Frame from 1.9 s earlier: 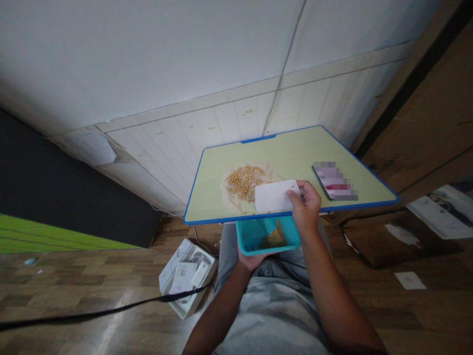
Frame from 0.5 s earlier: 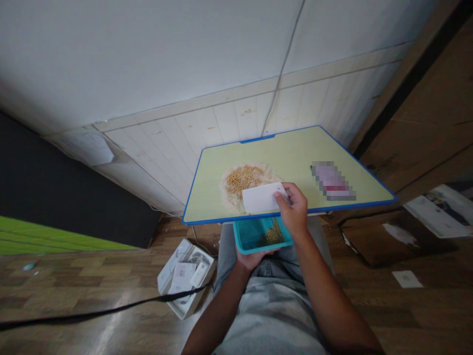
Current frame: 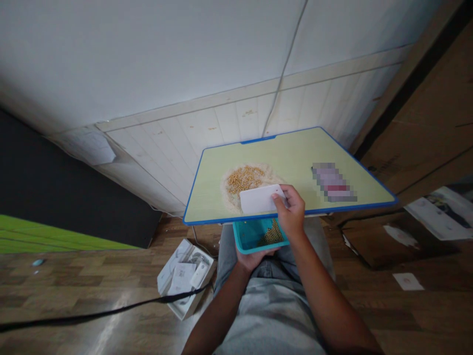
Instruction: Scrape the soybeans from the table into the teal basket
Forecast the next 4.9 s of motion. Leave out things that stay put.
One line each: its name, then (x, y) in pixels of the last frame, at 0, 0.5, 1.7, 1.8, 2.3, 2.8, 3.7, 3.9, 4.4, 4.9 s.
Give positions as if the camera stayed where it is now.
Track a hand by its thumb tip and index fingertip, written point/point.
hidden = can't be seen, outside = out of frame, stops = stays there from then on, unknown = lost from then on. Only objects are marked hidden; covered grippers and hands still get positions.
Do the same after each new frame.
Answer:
white plastic scraper card: (261, 200) (267, 198) (273, 192) (273, 192) (267, 191) (267, 193) (262, 197) (261, 197) (270, 198) (271, 198)
right hand: (271, 193)/(272, 192) (278, 192)/(278, 191) (282, 189)/(285, 189) (282, 190)/(285, 189) (277, 190)/(279, 189) (277, 190)/(279, 189) (272, 193)/(274, 192) (270, 194)/(273, 192) (281, 191)/(283, 191) (282, 192)/(285, 191)

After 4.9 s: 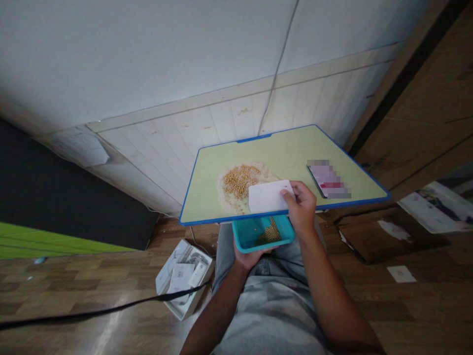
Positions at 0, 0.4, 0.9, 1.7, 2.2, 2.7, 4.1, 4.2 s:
right hand: (281, 190)/(283, 188) (278, 192)/(283, 193) (271, 195)/(277, 197) (274, 188)/(279, 190) (272, 191)/(275, 191) stops

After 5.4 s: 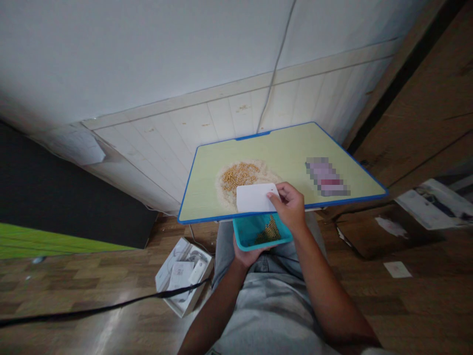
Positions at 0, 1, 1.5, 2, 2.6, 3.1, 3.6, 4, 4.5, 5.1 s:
white plastic scraper card: (257, 198) (268, 187) (261, 190) (256, 193) (256, 194) (257, 196) (254, 197) (255, 196) (258, 195) (264, 190)
right hand: (265, 193)/(271, 195) (277, 186)/(283, 188) (270, 189)/(275, 191) (267, 190)/(270, 191) (266, 191)/(270, 192) (266, 191)/(271, 194) (264, 193)/(269, 195) (265, 192)/(269, 194) (267, 191)/(273, 193) (274, 189)/(279, 191)

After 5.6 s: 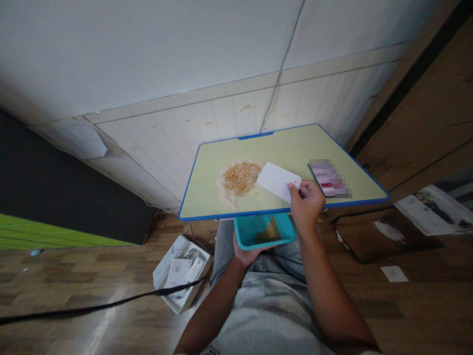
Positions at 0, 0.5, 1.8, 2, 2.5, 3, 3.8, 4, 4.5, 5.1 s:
white plastic scraper card: (279, 181) (275, 181) (267, 181) (267, 178) (269, 182) (268, 185) (279, 187) (279, 187) (271, 186) (275, 191)
right hand: (289, 184)/(294, 186) (285, 183)/(289, 186) (276, 177)/(277, 177) (276, 175)/(277, 175) (281, 179)/(282, 178) (279, 181)/(280, 181) (289, 183)/(291, 183) (289, 184)/(290, 183) (282, 184)/(283, 183) (285, 186)/(287, 185)

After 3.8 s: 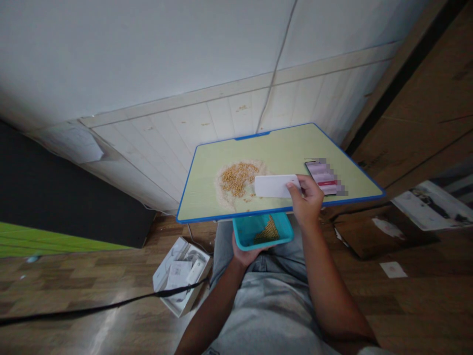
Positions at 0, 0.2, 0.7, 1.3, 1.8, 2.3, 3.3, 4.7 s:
white plastic scraper card: (277, 186) (277, 186) (269, 185) (273, 190) (268, 192) (266, 193) (270, 195) (270, 188)
right hand: (287, 182)/(289, 182) (287, 183)/(288, 182) (280, 184)/(281, 183) (283, 186)/(285, 185) (278, 187)/(281, 187) (275, 188)/(277, 188) (279, 187)/(282, 187) (280, 185)/(282, 186)

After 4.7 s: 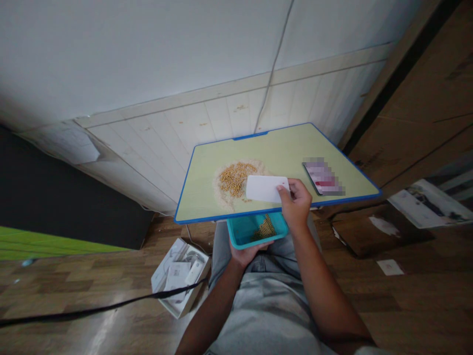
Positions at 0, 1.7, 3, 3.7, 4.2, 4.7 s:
white plastic scraper card: (268, 188) (261, 191) (258, 191) (257, 194) stops
right hand: (277, 185)/(279, 186) (270, 185)/(272, 186) stops

